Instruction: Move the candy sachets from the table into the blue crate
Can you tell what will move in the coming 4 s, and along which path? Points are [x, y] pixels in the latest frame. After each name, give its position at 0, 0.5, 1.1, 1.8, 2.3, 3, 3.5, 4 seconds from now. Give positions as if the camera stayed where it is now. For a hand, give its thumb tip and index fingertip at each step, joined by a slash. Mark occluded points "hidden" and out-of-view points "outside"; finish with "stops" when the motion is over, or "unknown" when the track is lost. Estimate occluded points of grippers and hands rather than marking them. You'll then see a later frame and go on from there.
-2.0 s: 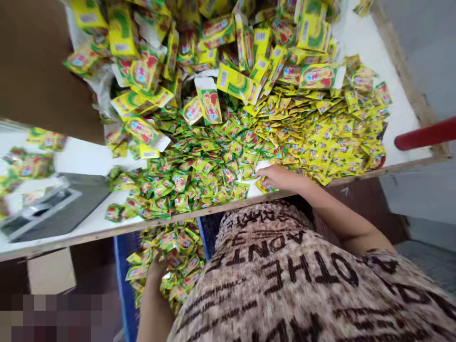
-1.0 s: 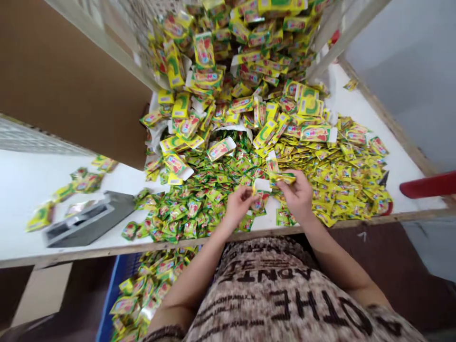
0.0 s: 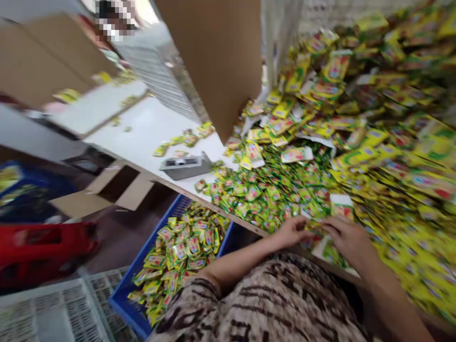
yellow-green candy box: [312, 237] [312, 230] [315, 232] [314, 234] [207, 237] hidden hidden hidden
small bunch of candy sachets: hidden hidden hidden hidden [389, 258] [308, 224] [320, 232] [372, 222]
left hand: [319, 236]/[313, 230] [314, 227]/[316, 225] [314, 222]/[314, 218] [317, 230]/[321, 223] [216, 234]/[214, 233] [264, 199]/[265, 194] [317, 230]/[313, 227] [333, 216]/[320, 210]
right hand: [322, 224]/[316, 224] [321, 232]/[322, 229] [318, 220]/[315, 222] [396, 255]/[408, 250] [389, 256]/[394, 250] [312, 227]/[316, 227] [321, 233]/[322, 234] [368, 223]/[372, 220]

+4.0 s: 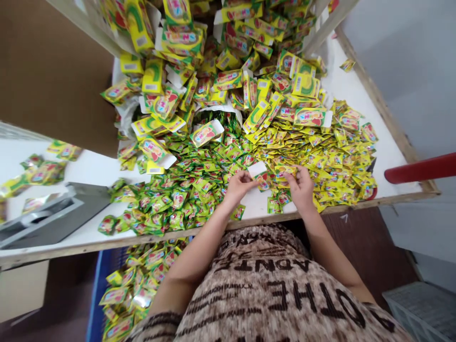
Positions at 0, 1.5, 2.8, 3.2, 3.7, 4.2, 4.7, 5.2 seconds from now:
yellow-green candy box: [261, 176] [246, 206] [255, 208] [254, 208] hidden hidden hidden hidden
yellow-green candy box: [207, 134] [207, 134] [207, 134] [207, 134] [207, 134] [207, 134] [228, 144] [257, 195]
small bunch of candy sachets: [288, 171] [246, 201] hidden hidden hidden hidden hidden hidden
small bunch of candy sachets: hidden hidden hidden hidden [291, 203] [281, 188] [295, 180] [265, 183]
left hand: [262, 182]/[252, 181] [250, 208]/[252, 200] [252, 212]/[255, 204] [255, 206]/[259, 196] unknown
right hand: [285, 174]/[289, 169] [250, 201]/[252, 202] [282, 197]/[279, 190] [307, 196]/[305, 185] [294, 202]/[289, 201] [286, 201]/[281, 199] [289, 183]/[292, 178] [264, 188]/[264, 190]

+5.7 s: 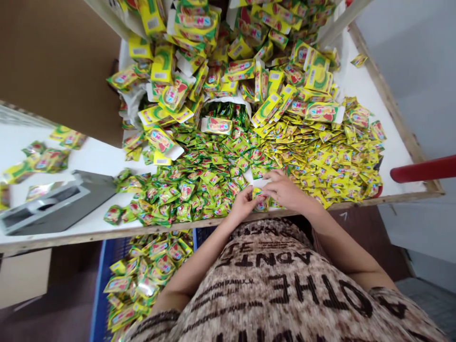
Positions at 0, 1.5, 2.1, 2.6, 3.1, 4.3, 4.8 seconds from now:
yellow-green candy box: [259, 197] [262, 198] [265, 201] [161, 275] hidden hidden hidden
yellow-green candy box: [217, 125] [217, 125] [217, 125] [217, 125] [217, 125] [271, 198] [275, 200]
small bunch of candy sachets: hidden hidden hidden [281, 198] [274, 201] [276, 179] [274, 190]
left hand: [266, 198]/[263, 193] [260, 188]/[261, 184] [270, 200]/[274, 191] [173, 265]/[172, 265] [76, 225]/[83, 214] [267, 196]/[273, 194] [280, 201]/[274, 193]
right hand: [262, 194]/[263, 194] [264, 187]/[263, 188] [296, 184]/[302, 175] [282, 201]/[276, 194] [273, 202]/[270, 200] [275, 183]/[274, 178] [279, 191]/[275, 191]

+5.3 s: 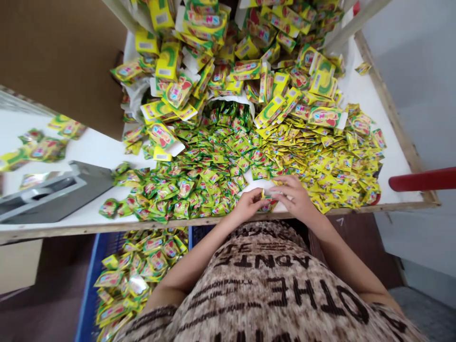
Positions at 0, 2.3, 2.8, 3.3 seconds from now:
right hand: [273, 196]/[270, 192] [246, 183]/[243, 184] [244, 203]/[239, 205] [242, 204]/[236, 205]

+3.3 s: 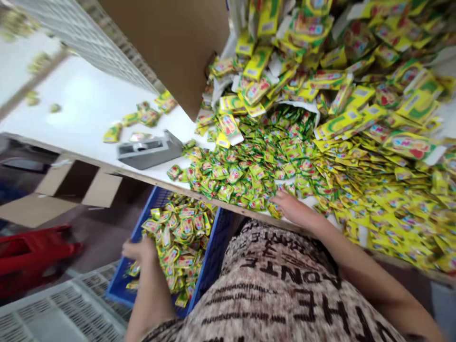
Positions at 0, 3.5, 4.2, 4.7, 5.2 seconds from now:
yellow-green candy box: [229, 129] [299, 211] [293, 207] [293, 206] [298, 212]
left hand: [142, 221]/[135, 218] [298, 200]/[294, 201] [297, 195]/[295, 192] [297, 197]/[295, 194] [296, 215]/[299, 209]
right hand: [277, 205]/[270, 203] [306, 200]/[307, 194] [302, 193]/[296, 190] [299, 196]/[299, 195] [303, 212]/[301, 210]

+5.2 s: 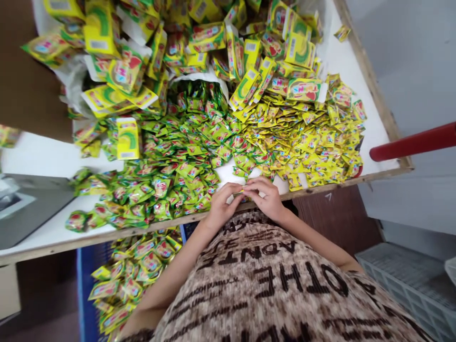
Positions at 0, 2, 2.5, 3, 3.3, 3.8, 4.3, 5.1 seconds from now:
yellow-green candy box: [128, 139] [128, 139] [128, 139] [128, 139] [128, 139] [112, 131] [237, 181] [238, 192]
small bunch of candy sachets: hidden [256, 178] [257, 187] [245, 195] [253, 198] [253, 186] [247, 163] hidden
right hand: [246, 193]/[244, 191] [254, 182]/[261, 173] [251, 191]/[255, 182] [244, 198]/[247, 191] [253, 201]/[250, 198] [252, 189]/[255, 187] [246, 165]/[246, 161] [245, 183]/[243, 181]

